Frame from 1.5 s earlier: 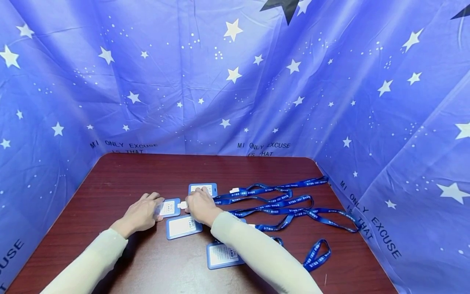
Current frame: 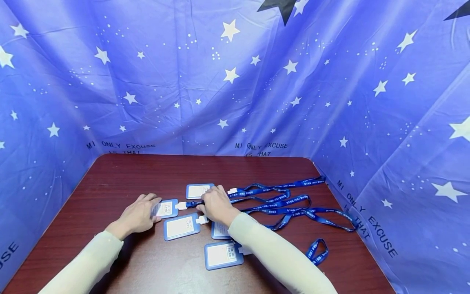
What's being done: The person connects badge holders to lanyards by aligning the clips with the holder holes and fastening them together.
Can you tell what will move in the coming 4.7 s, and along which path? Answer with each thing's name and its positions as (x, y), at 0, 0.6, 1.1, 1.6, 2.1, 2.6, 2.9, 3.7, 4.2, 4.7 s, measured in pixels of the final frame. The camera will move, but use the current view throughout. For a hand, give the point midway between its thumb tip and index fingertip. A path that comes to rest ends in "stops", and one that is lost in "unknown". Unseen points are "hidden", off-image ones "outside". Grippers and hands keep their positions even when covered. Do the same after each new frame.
blue badge holder: (164, 209) (148, 211) stops
left hand: (165, 209) (172, 203) (177, 205) (181, 205) (187, 206) (193, 210) (194, 213) stops
right hand: (205, 204) (209, 201) (211, 202) (215, 201) (218, 200) (221, 197) (225, 194) (237, 185) stops

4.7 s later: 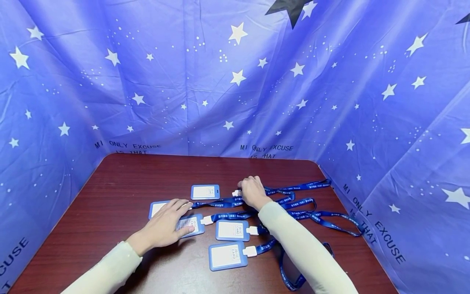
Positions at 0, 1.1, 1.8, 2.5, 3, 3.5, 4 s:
left hand: (199, 216) (200, 216) (199, 209) (198, 199) (200, 195) (202, 191) (204, 191)

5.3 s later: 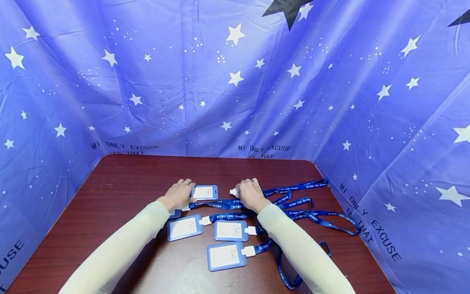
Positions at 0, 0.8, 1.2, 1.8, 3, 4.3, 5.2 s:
blue lanyard with white clip: (281, 189) (279, 190) (277, 191) (275, 190) (272, 190) stops
right hand: (243, 196) (241, 196) (238, 196) (235, 196) stops

